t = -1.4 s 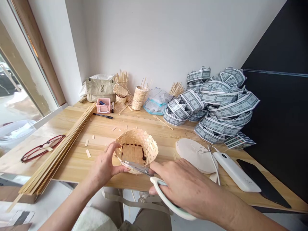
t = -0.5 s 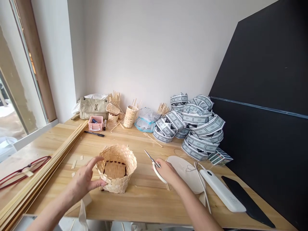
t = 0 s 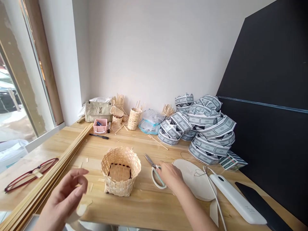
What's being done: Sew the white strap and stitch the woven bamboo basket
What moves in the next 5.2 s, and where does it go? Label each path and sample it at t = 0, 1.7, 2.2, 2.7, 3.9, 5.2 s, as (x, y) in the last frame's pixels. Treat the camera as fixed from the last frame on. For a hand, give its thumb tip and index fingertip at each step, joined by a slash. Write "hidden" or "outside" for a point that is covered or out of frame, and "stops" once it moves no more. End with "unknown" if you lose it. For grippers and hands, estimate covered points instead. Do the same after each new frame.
white fabric strap: (81, 213) outside (133, 227) (142, 213) (136, 178) (115, 187)
left hand: (83, 184)/(83, 173) (120, 219)/(123, 227) unknown
right hand: (158, 168)/(159, 170) outside (133, 224)/(128, 229) (144, 207)/(140, 210) (144, 166)/(136, 170) (124, 183)/(120, 186)

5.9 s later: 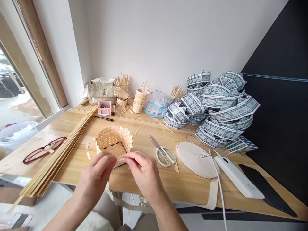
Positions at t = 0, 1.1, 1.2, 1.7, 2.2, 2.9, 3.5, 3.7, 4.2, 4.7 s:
woven bamboo basket: (114, 143) (114, 143) (114, 143) (114, 143) (114, 143) (113, 141) (115, 142) (116, 145) (119, 149) (119, 148)
white fabric strap: (121, 160) (119, 160) (119, 161) (118, 161) (115, 162) (104, 196) (102, 173) (102, 171) (100, 169) (100, 169)
left hand: (111, 160)/(116, 164) (109, 162)/(109, 166) (108, 161)/(109, 167) (108, 159)/(110, 162) (106, 158)/(112, 158) (116, 155)/(117, 162) (117, 146)/(116, 149) (119, 141)/(117, 143) (119, 138)/(117, 141) (119, 139)/(116, 137)
right hand: (129, 159)/(121, 159) (137, 156)/(127, 158) (136, 156)/(126, 157) (131, 157)/(122, 157) (129, 157)/(121, 159) (126, 156)/(118, 157) (123, 145)/(117, 146) (123, 141)/(116, 142) (122, 141)/(115, 138) (123, 139)/(120, 142)

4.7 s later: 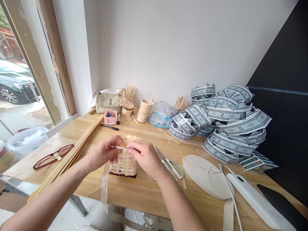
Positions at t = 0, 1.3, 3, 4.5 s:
white-handled scissors: (169, 164) (169, 164) hidden (158, 179)
white fabric strap: (105, 180) (104, 184) (106, 190) (108, 194)
left hand: (125, 150)/(122, 147) (108, 154)/(115, 154) (116, 150)/(114, 152) (117, 158)/(118, 160)
right hand: (129, 149)/(126, 152) (129, 165)/(125, 166) unknown

